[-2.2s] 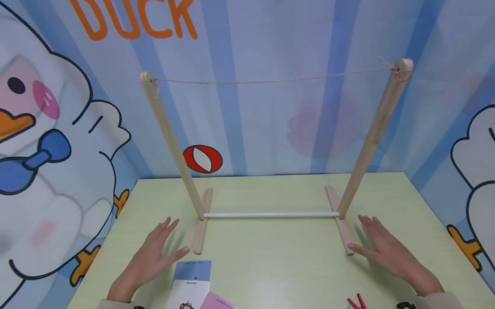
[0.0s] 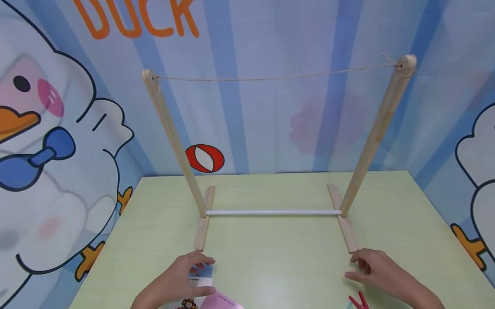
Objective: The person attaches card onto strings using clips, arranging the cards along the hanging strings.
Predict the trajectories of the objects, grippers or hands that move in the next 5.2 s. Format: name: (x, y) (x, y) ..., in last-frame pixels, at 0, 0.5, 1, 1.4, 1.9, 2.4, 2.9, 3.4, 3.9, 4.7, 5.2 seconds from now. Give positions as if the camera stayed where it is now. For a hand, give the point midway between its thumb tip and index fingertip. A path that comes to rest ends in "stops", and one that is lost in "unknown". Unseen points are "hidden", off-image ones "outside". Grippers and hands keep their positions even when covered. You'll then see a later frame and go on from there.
left hand: (217, 265) (223, 278) (227, 286) (226, 289) stops
right hand: (339, 261) (340, 269) (340, 276) (341, 280) (344, 283) (343, 285) (340, 283) (340, 284) (341, 286) stops

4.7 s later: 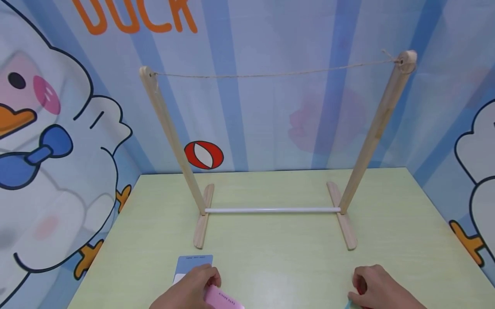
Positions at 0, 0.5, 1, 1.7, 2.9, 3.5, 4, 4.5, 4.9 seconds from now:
pink and yellow picture card: (222, 302) (222, 301) (221, 299) (218, 298) (217, 299) (214, 296) (211, 293) (209, 290) (210, 284)
red plastic clothespin: (363, 293) (363, 292) (362, 292) (361, 292) (362, 290) (358, 280) (354, 272) (351, 267) (349, 262)
left hand: (225, 288) (223, 287) (219, 283) (218, 278) (218, 272) (217, 267) (215, 262) (213, 257) (213, 252)
right hand: (341, 280) (343, 281) (345, 282) (347, 281) (347, 269) (344, 261) (341, 254) (340, 249) (339, 245)

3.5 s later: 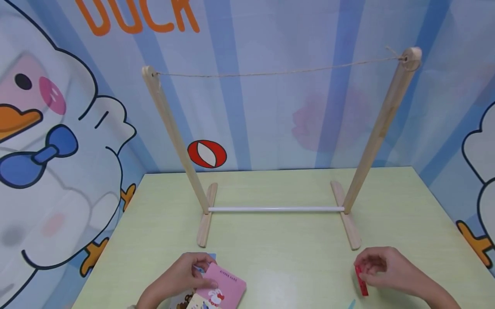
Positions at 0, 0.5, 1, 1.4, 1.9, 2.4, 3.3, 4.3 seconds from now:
pink and yellow picture card: (217, 294) (214, 292) (212, 288) (213, 282) (213, 280) (213, 276) (209, 267) (206, 256)
red plastic clothespin: (361, 281) (357, 273) (355, 267) (353, 262) (349, 256) (345, 253) (338, 244) (331, 233)
left hand: (219, 266) (218, 261) (216, 256) (216, 251) (217, 247) (216, 242) (210, 236) (205, 226)
right hand: (347, 261) (345, 254) (344, 249) (342, 245) (339, 240) (334, 237) (328, 230) (322, 220)

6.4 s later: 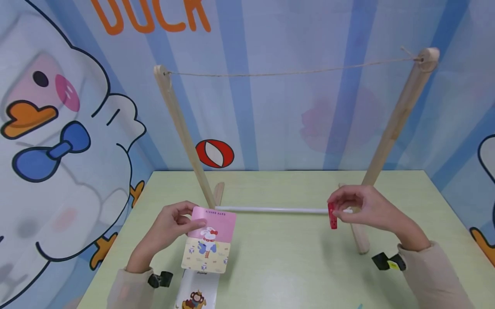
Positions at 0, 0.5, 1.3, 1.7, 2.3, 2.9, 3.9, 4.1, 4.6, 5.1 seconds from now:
pink and yellow picture card: (209, 239) (209, 233) (212, 222) (211, 218) (210, 209) (211, 201) (211, 184) (210, 180) (211, 171) (211, 164)
red plastic clothespin: (333, 215) (331, 209) (329, 203) (327, 200) (323, 194) (318, 189) (310, 184) (308, 183) (303, 177) (298, 169)
left hand: (208, 214) (207, 208) (208, 199) (206, 194) (204, 186) (204, 179) (202, 164) (202, 160) (203, 152) (202, 144)
right hand: (326, 204) (323, 199) (322, 192) (321, 190) (316, 185) (312, 181) (305, 175) (303, 175) (299, 171) (294, 163)

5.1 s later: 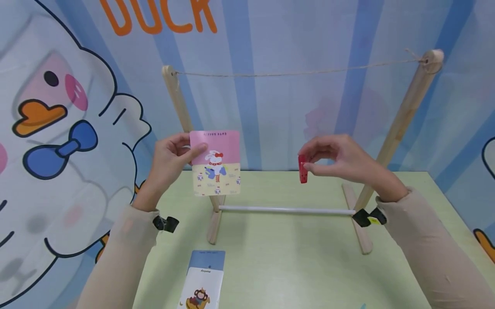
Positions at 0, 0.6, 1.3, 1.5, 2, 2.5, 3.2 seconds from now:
pink and yellow picture card: (216, 163) (215, 152) (218, 137) (219, 136) (217, 132) (217, 129) (217, 123)
red plastic clothespin: (302, 169) (297, 156) (292, 143) (290, 140) (285, 133) (280, 124) (266, 107)
left hand: (207, 144) (206, 134) (208, 123) (209, 121) (209, 117) (210, 114) (209, 109)
right hand: (299, 163) (295, 151) (290, 138) (288, 134) (284, 129) (280, 121) (266, 102)

